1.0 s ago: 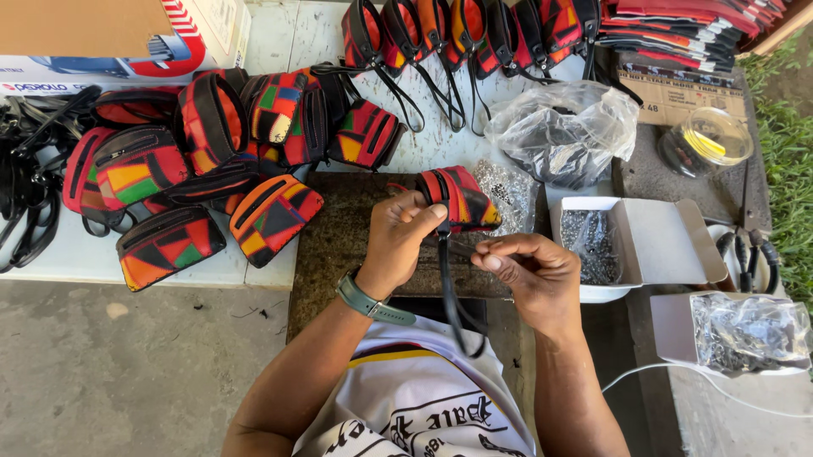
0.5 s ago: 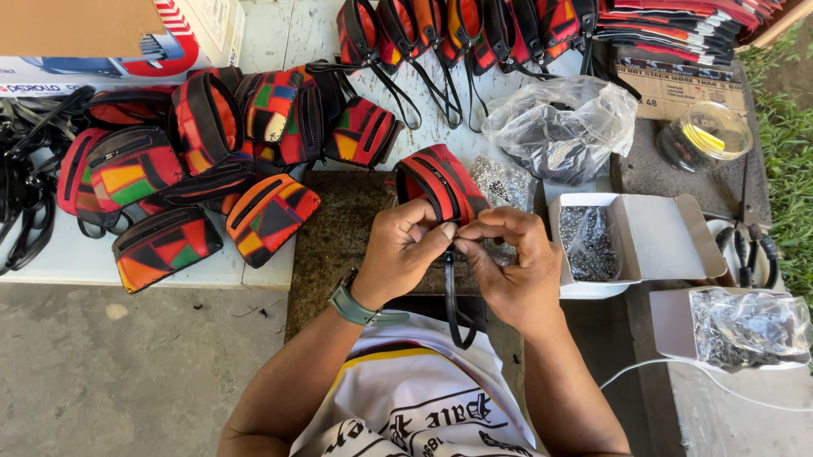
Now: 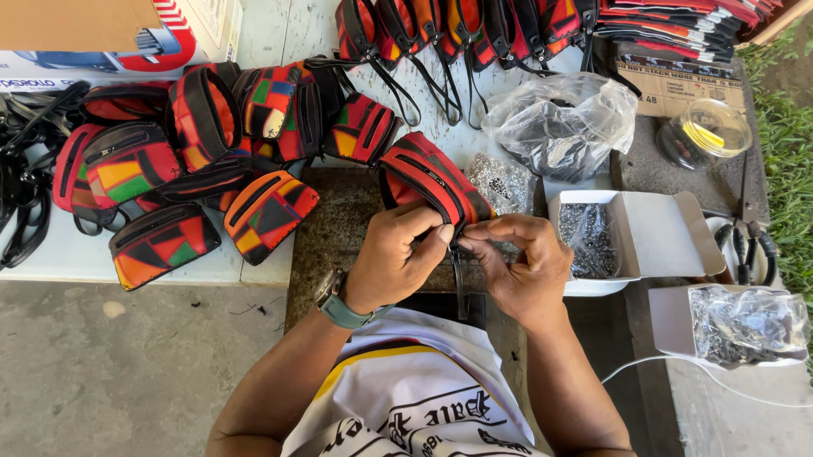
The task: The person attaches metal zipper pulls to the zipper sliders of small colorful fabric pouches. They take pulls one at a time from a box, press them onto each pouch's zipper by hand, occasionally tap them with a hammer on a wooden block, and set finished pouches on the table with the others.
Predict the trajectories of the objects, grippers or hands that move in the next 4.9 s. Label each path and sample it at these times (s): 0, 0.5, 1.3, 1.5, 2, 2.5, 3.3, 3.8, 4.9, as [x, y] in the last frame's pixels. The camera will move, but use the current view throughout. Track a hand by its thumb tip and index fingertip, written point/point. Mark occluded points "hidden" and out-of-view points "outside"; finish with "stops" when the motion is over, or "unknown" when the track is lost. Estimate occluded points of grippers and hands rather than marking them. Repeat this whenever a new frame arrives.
red patchwork zip pouch with black wrist strap: [432, 183] [419, 195] [432, 227] [429, 228] [424, 246] [423, 252] [434, 241] [436, 248] [417, 230]
left hand: [450, 228]/[450, 226] [451, 248]/[452, 243] [414, 218]/[432, 200] [424, 221]/[432, 208] [418, 220]/[424, 223] [419, 230]/[423, 232] [418, 236]/[423, 225] [425, 231]/[430, 225] [400, 228]/[396, 231]
right hand: [464, 238]/[500, 226] [465, 248]/[472, 202] [437, 223]/[450, 193] [445, 202]/[445, 195] [431, 228]/[432, 199] [426, 236]/[428, 210] [434, 218]/[436, 204] [439, 219]/[444, 202] [589, 247]/[593, 247]

